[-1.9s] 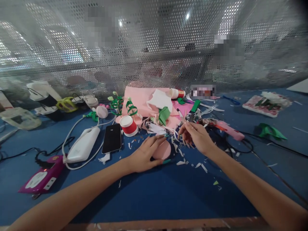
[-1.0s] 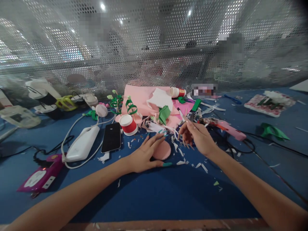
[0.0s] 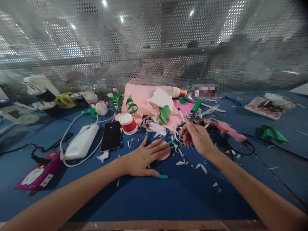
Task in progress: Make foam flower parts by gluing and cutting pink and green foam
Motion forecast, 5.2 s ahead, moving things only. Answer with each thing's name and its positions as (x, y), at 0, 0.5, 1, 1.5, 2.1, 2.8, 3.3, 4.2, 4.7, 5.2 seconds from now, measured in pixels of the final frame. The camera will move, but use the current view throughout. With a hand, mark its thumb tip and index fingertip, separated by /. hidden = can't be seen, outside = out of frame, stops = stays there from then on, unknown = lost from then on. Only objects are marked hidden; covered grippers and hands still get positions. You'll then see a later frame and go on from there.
pink foam circle: (162, 151) (162, 151) (159, 150) (160, 150) (158, 141) (156, 142) (157, 139) stops
right hand: (185, 122)/(181, 135) (182, 124)/(180, 134) (171, 140)/(172, 134) (170, 138)/(170, 134) (165, 146)/(166, 134) (162, 147)/(163, 138) (165, 140)/(162, 134) (167, 138)/(164, 135) stops

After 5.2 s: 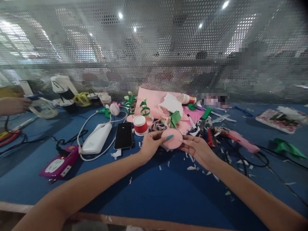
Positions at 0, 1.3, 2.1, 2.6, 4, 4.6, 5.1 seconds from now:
left hand: (170, 138)/(169, 132) (172, 144)/(167, 131) (172, 142)/(169, 129) (170, 139)/(166, 128) (171, 141)/(167, 129) (173, 144)/(170, 132) (173, 144)/(170, 132)
right hand: (181, 140)/(177, 137) (182, 139)/(178, 136) (182, 142)/(179, 135) (179, 148)/(176, 136) (183, 145)/(182, 137) (185, 141)/(182, 135) (186, 141)/(181, 136)

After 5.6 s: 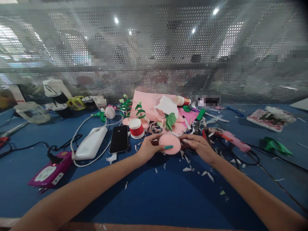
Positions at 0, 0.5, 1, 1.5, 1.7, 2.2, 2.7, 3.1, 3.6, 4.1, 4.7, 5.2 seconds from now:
left hand: (169, 148)/(167, 135) (170, 149)/(168, 135) (170, 149)/(169, 138) (167, 142)/(165, 139) (167, 142)/(165, 140) (168, 143)/(166, 142) (168, 143)/(166, 141) (168, 144)/(166, 143) (167, 142)/(164, 142) (166, 141)/(164, 141) (167, 144)/(166, 137) (168, 143)/(167, 138)

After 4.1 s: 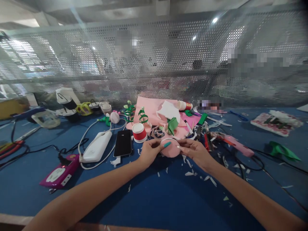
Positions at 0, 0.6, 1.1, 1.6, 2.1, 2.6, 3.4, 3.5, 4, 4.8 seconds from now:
pink foam circle: (170, 148) (170, 146) (170, 146) (170, 147) (173, 151) (174, 150) stops
left hand: (168, 145)/(166, 145) (169, 148)/(168, 140) (170, 147)/(170, 142) (170, 147)/(169, 143) (172, 152)/(170, 145) (171, 151)/(169, 150) (173, 155)/(170, 155) (173, 155)/(170, 155) (175, 159)/(172, 148) (172, 151)/(168, 155)
right hand: (180, 148)/(177, 143) (180, 145)/(178, 141) (180, 145)/(178, 143) (180, 145)/(178, 142) (178, 152)/(178, 148) (178, 150)/(182, 151) (179, 152)/(190, 155) (179, 152)/(190, 156) (181, 148)/(193, 154) (180, 147)/(191, 154)

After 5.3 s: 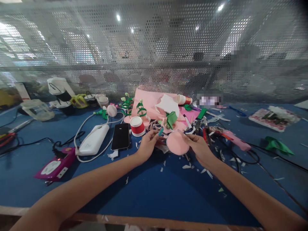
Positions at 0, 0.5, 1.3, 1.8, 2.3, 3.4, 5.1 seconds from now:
pink foam circle: (178, 143) (178, 143) (177, 142) (175, 145) (174, 145) (174, 145) (176, 150)
left hand: (162, 133)/(162, 136) (164, 135)/(161, 142) (165, 138)/(167, 134) (173, 150)/(171, 150) (175, 156)/(174, 149) (172, 150)/(172, 147) (168, 149)/(168, 150)
right hand: (182, 136)/(187, 145) (182, 135)/(182, 142) (181, 136)/(189, 144) (178, 139)/(188, 147) (178, 142)/(188, 149) (177, 146)/(190, 154) (177, 145)/(189, 153)

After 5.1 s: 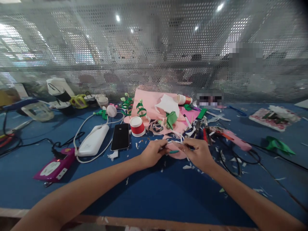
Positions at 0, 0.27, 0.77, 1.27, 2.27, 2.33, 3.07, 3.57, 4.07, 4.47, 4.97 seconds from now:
pink foam circle: (177, 150) (177, 153) (176, 151) (175, 154) (172, 141) (171, 140) (172, 139) (171, 139) (171, 137) (168, 132) (166, 132)
right hand: (177, 145)/(189, 154) (176, 147)/(185, 154) (177, 148)/(185, 152) (176, 150)/(184, 155) (176, 146)/(185, 153) (174, 149)/(182, 153) (173, 148)/(175, 152) (171, 150)/(174, 151) (171, 148)/(174, 151) (178, 138)/(176, 145) (181, 139)/(186, 144)

